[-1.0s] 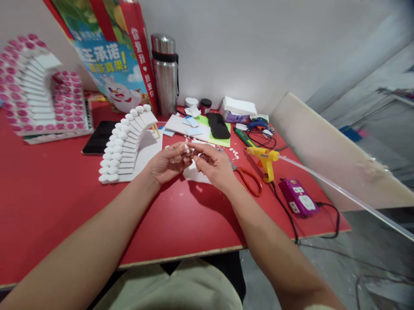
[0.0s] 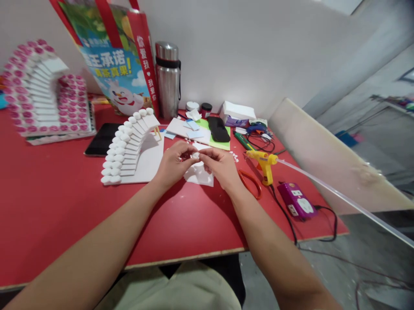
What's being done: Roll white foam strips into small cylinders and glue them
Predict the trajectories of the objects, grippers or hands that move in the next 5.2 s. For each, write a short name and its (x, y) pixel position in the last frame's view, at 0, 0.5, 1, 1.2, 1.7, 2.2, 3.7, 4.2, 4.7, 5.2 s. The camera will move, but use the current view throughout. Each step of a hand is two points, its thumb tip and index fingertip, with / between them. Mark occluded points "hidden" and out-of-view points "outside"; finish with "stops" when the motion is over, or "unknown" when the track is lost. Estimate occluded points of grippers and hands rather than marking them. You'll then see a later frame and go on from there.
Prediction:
small white foam roll: (196, 155) (197, 154) (199, 154) (200, 154) (199, 154) (196, 150) (189, 146) (191, 147) (190, 147) (189, 144)
yellow hot glue gun: (264, 162) (264, 162) (264, 162) (264, 162) (264, 162) (264, 162) (223, 158) (222, 158) (221, 159) (225, 157)
left hand: (200, 158)/(199, 155) (203, 158)/(203, 152) (204, 158)/(204, 152) (205, 159)/(200, 152) (202, 160)/(200, 152) (200, 155)/(195, 147) (193, 150)/(189, 144) stops
right hand: (198, 154)/(198, 154) (201, 153)/(202, 155) (202, 153)/(203, 155) (205, 152)/(204, 155) (205, 151)/(205, 156) (261, 180)/(269, 178) (214, 161)/(215, 174) (211, 163)/(213, 175) (212, 163)/(216, 179) (214, 162)/(217, 178)

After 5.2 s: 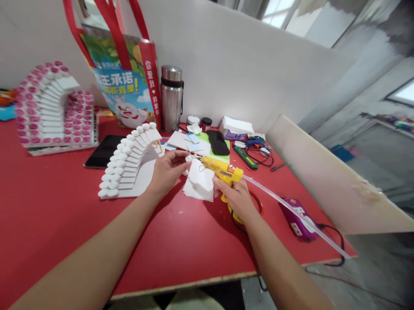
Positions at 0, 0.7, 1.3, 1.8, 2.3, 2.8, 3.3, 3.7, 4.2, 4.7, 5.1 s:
yellow hot glue gun: (224, 172) (223, 172) (223, 172) (223, 173) (224, 172) (224, 172) (223, 172) (264, 169) (260, 172) stops
left hand: (194, 162)/(189, 156) (193, 164)/(190, 157) (193, 164)/(191, 157) (194, 161)/(189, 155) (194, 163)/(190, 156) (194, 163)/(190, 156) (193, 160)/(187, 155) (196, 163)/(190, 156) (199, 168)/(194, 159) stops
right hand: (214, 177)/(217, 193) (213, 176)/(216, 193) (213, 177)/(216, 194) (213, 177)/(218, 195) (213, 177)/(218, 195) (213, 177)/(217, 192) (213, 177)/(215, 190) (252, 169)/(251, 179) (252, 177)/(258, 177) (249, 180)/(244, 179) (216, 162)/(220, 160)

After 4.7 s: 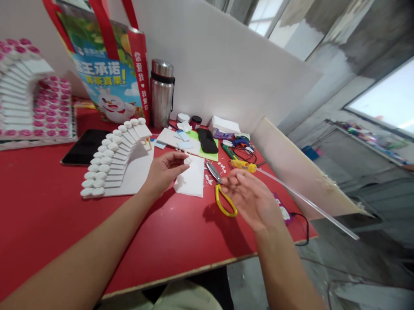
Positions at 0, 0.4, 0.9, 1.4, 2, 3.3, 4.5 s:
small white foam roll: (187, 161) (186, 160) (189, 163) (191, 165) (192, 165) (193, 169) (192, 169)
left hand: (193, 165)/(188, 158) (191, 164)/(185, 157) (194, 169)/(190, 160) (196, 170)/(191, 162) (197, 170)/(192, 163) (200, 174)/(193, 168) (201, 173)/(194, 169)
right hand: (237, 176)/(233, 176) (208, 160)/(212, 158) (198, 166)/(197, 163) (196, 167)/(196, 165) (198, 166)/(197, 167) (199, 170)/(196, 173) (198, 171)/(194, 173)

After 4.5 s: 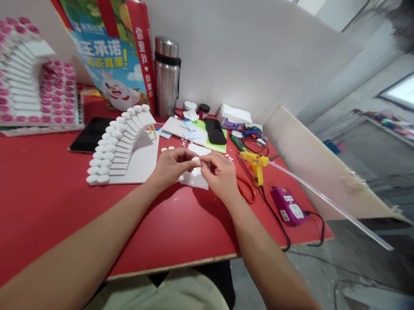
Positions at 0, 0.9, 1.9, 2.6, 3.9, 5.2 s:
right hand: (203, 162)/(198, 163) (203, 166)/(193, 159) (203, 163)/(198, 160) (208, 159)/(207, 157) (203, 156)/(203, 160) (197, 160)/(200, 162)

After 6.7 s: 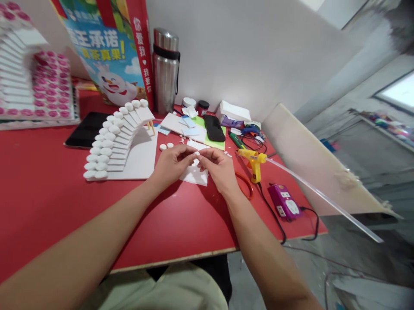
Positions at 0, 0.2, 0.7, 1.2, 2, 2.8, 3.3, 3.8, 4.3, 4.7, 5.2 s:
scissors with yellow and red handles: (234, 176) (234, 176) (234, 176) (234, 176) (234, 176) (227, 173) (230, 170) (214, 171) (212, 170) (214, 172) (218, 171)
left hand: (199, 155)/(198, 155) (199, 156)/(199, 156) (199, 156)/(200, 157) (196, 153)/(195, 148) (201, 158)/(199, 150) (192, 150)/(190, 145) (194, 151)/(193, 147) (201, 159)/(199, 154) (201, 158)/(199, 156) (202, 159)/(198, 156) (197, 156)/(198, 153)
right hand: (197, 155)/(198, 154) (195, 156)/(197, 156) (197, 154)/(200, 156) (201, 152)/(203, 150) (201, 153)/(202, 158) (231, 187)/(232, 175) (218, 181)/(226, 166) (200, 186)/(213, 166) (197, 186)/(211, 165) (201, 181)/(211, 168) (201, 189)/(215, 164)

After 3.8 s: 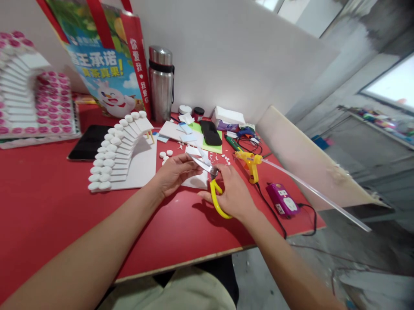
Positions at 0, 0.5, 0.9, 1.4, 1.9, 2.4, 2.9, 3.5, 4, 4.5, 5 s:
scissors with yellow and red handles: (213, 175) (212, 174) (213, 176) (216, 175) (214, 175) (214, 176) (226, 173) (214, 174) (214, 175) (227, 174) (222, 179)
right hand: (200, 190)/(212, 170) (198, 190)/(210, 169) (202, 185)/(210, 172) (202, 192)/(214, 168) (201, 192)/(213, 168) (204, 189)/(214, 169) (212, 181)/(221, 166) (202, 186)/(212, 167) (204, 185)/(213, 170) (213, 183)/(221, 167) (210, 195)/(218, 169)

